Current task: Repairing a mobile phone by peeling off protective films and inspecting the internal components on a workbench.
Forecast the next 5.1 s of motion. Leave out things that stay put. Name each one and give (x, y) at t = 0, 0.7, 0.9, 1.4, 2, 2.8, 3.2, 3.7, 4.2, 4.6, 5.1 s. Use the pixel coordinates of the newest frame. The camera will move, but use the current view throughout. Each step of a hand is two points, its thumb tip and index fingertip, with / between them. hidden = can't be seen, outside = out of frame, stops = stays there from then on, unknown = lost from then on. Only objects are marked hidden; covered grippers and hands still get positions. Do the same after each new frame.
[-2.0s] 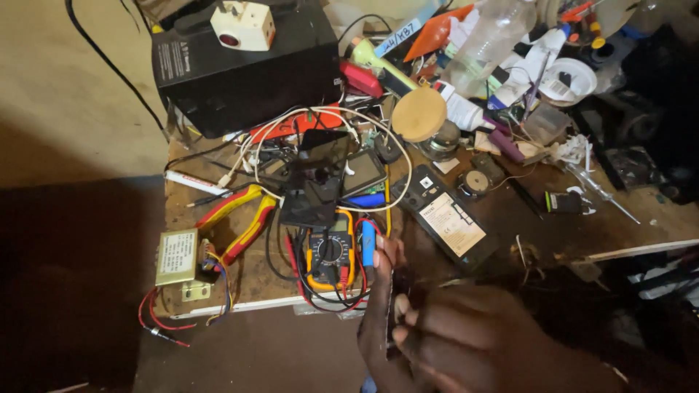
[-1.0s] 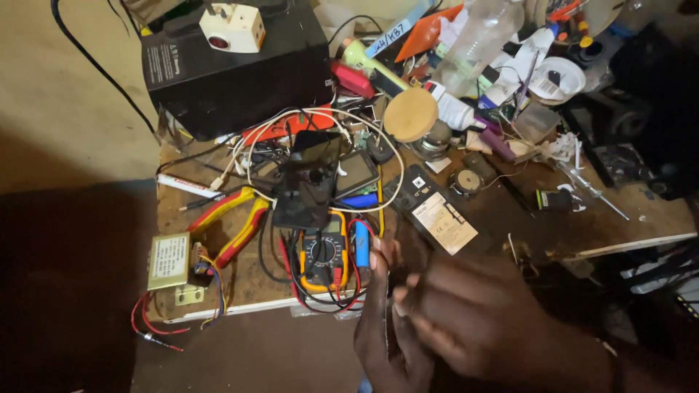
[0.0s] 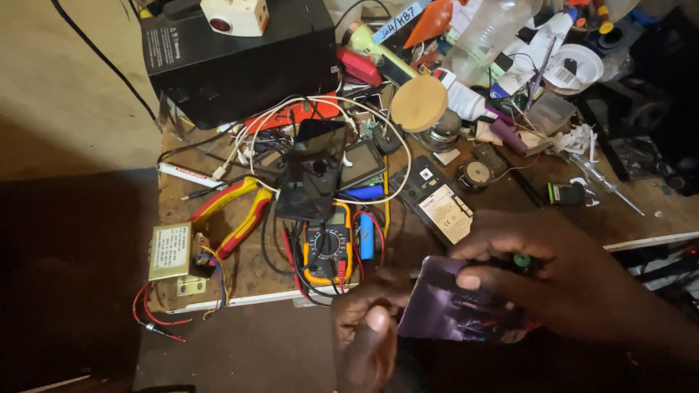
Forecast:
purple printed phone back cover: (464, 303) (449, 321) (441, 318) (466, 293) (464, 306) (483, 290) (484, 301) (459, 311) (503, 236) (383, 293) (384, 289)
small green-handled screwdriver: (522, 262) (524, 259) (525, 259) (526, 257) (519, 266) (552, 258) (571, 254) (589, 230) (608, 207) (497, 242) (459, 264)
left hand: (378, 315)/(408, 299) (409, 293)/(413, 302) (401, 288)/(405, 294) (408, 298)/(408, 304) (409, 296)/(405, 308) (397, 297)/(410, 306) (413, 283)/(421, 267) (410, 290)/(413, 292) (365, 289)/(377, 283) (388, 305)/(368, 247) (397, 283)/(381, 247)
right hand: (460, 276)/(449, 276) (436, 316)/(437, 316) (436, 306)/(436, 310) (464, 271)/(459, 272) (455, 283)/(454, 283) (489, 267)/(485, 269) (498, 280)/(499, 271) (452, 299)/(456, 304) (518, 210)/(502, 204) (451, 244)/(432, 229) (485, 215)/(466, 192)

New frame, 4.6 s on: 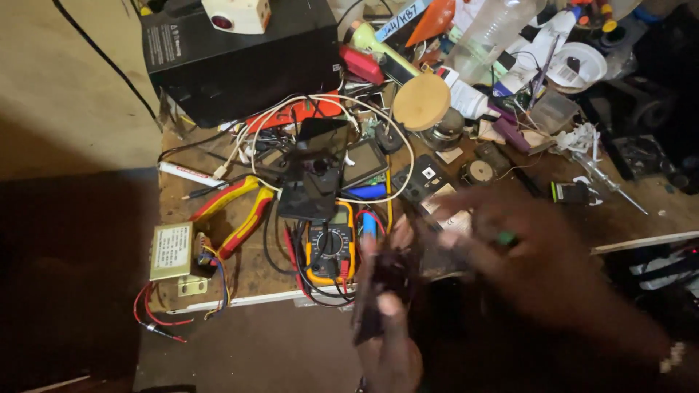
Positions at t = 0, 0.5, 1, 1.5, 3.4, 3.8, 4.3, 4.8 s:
purple printed phone back cover: (388, 289) (389, 285) (400, 290) (400, 299) (397, 300) (396, 297) (388, 294) (395, 292)
small green-handled screwdriver: (503, 238) (465, 260) (428, 280) (405, 309) (399, 327) (399, 328) (389, 346) (400, 321)
left hand: (394, 301)/(372, 242) (401, 279)/(386, 243) (406, 295)/(389, 242) (406, 300)/(379, 257) (361, 242)/(368, 245) (348, 260)/(356, 246) (346, 279)/(364, 240) (354, 290)/(369, 245)
right hand: (456, 240)/(437, 225) (491, 211)/(471, 187) (447, 285)/(432, 278) (429, 316)/(411, 308) (420, 332)/(411, 322) (409, 331)/(407, 330) (408, 346)/(408, 345) (417, 328)/(406, 322)

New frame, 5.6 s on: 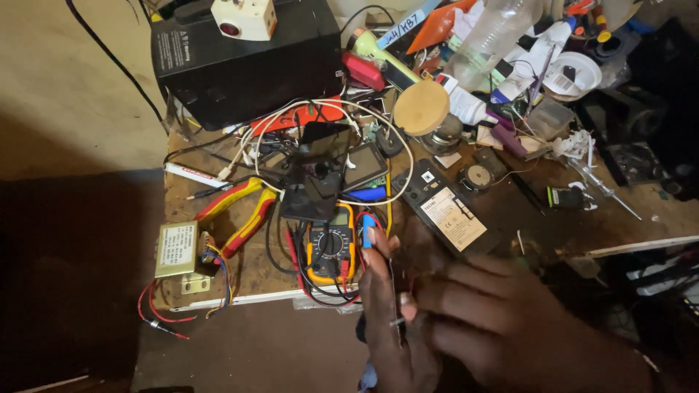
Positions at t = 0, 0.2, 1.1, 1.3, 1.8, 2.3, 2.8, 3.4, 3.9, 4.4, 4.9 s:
purple printed phone back cover: (398, 299) (392, 296) (389, 295) (396, 299) (396, 301) (382, 294) (386, 294) (383, 297) (384, 297) (388, 299) (395, 297)
small green-handled screwdriver: (399, 321) (394, 334) (389, 344) (391, 335) (395, 312) (384, 309) (384, 315) hidden hidden hidden hidden
left hand: (365, 302)/(367, 249) (366, 304)/(362, 251) (386, 317)/(355, 255) (395, 306)/(357, 253) (398, 301)/(369, 258) (342, 266)/(369, 223) (397, 289)/(381, 244) (390, 291)/(371, 246) (389, 295)/(365, 250) (397, 296)/(369, 249) (403, 300)/(381, 245)
right hand: (422, 330)/(429, 331) (413, 348)/(425, 341) (402, 355)/(413, 344) (414, 358)/(409, 352) (410, 322)/(410, 320) (407, 307)/(398, 310) (397, 316)/(390, 311) (393, 334)/(406, 330) (394, 334)/(406, 330) (404, 302)/(410, 305) (409, 304)/(413, 303)

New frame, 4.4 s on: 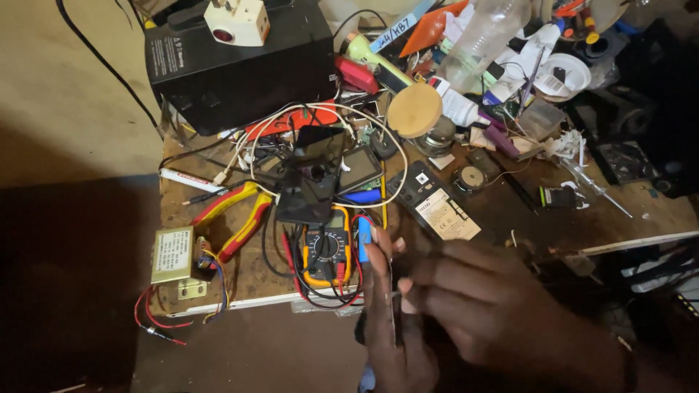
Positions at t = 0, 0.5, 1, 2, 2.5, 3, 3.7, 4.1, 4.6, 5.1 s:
purple printed phone back cover: (394, 302) (402, 300) (403, 296) (450, 310) (468, 299) (448, 311) (460, 283) (457, 287) (420, 298) (387, 271)
small green-handled screwdriver: hidden hidden hidden (480, 268) (501, 259) (503, 252) (505, 244) (498, 246) (470, 260) (474, 253)
left hand: (403, 299)/(375, 253) (409, 303)/(387, 249) (411, 302)/(396, 245) (392, 292)/(397, 298) (414, 310)/(413, 290) (402, 286)/(394, 298) (398, 307)/(394, 270) (399, 308)/(386, 296) (367, 300)/(371, 235) (367, 286)/(360, 243)
right hand: (411, 305)/(417, 308) (416, 307)/(419, 306) (433, 259)/(418, 253) (440, 291)/(434, 282) (460, 282)/(451, 272) (442, 291)/(440, 285) (462, 261)/(453, 250) (457, 260)/(448, 262) (430, 270)/(429, 272) (456, 264)/(428, 240)

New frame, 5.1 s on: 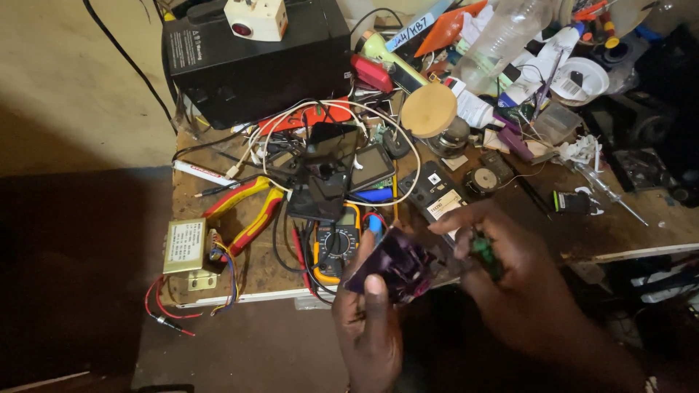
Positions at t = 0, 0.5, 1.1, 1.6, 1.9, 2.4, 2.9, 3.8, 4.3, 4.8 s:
purple printed phone back cover: (395, 269) (404, 287) (414, 281) (413, 331) (422, 342) (426, 346) (433, 337) (444, 338) stops
small green-handled screwdriver: (484, 253) (438, 284) (458, 282) hidden hidden hidden (450, 321) (460, 361) (453, 337) (552, 274)
left hand: (376, 282)/(369, 239) (387, 307)/(381, 229) (438, 314)/(405, 247) (393, 319)/(421, 282) (407, 331)/(423, 325) (416, 333)/(428, 325) (443, 335)/(435, 303) (440, 344)/(436, 328) (440, 340)/(441, 326) (427, 342)/(430, 329)
right hand: (465, 263)/(438, 238) (409, 316)/(405, 266) (430, 312)/(408, 260) (441, 310)/(422, 299) (437, 334)/(430, 326) (437, 340)/(453, 335) (457, 372)/(458, 319) (463, 362)/(477, 352) (461, 331)/(468, 321) (453, 353)/(473, 330)

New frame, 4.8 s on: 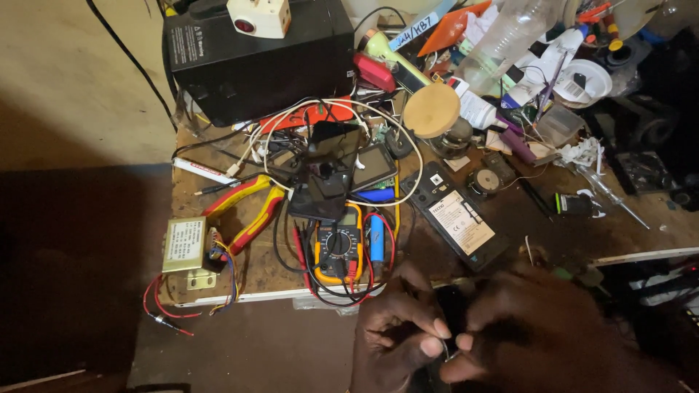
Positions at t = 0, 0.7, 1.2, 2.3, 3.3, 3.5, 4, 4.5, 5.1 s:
purple printed phone back cover: (446, 336) (444, 336) (444, 337) (431, 331) (407, 277) (426, 279) (421, 275) stops
small green-handled screwdriver: (559, 274) (557, 266) (557, 260) (506, 273) hidden hidden hidden hidden hidden
left hand: (437, 342)/(439, 329) (433, 342)/(437, 333) (432, 342)/(437, 331) (418, 284)/(435, 266) (400, 302)/(390, 278) (416, 307)/(414, 266) (416, 307)/(411, 282) (422, 311)/(407, 280) (409, 287)/(402, 285)
right hand: (458, 353)/(479, 331) (460, 348)/(473, 322) (456, 356)/(469, 322) (483, 279)/(464, 261) (439, 280)/(431, 295) (438, 294)/(428, 313) (435, 308)/(422, 297) (423, 319)/(410, 302) (425, 300)/(415, 303)

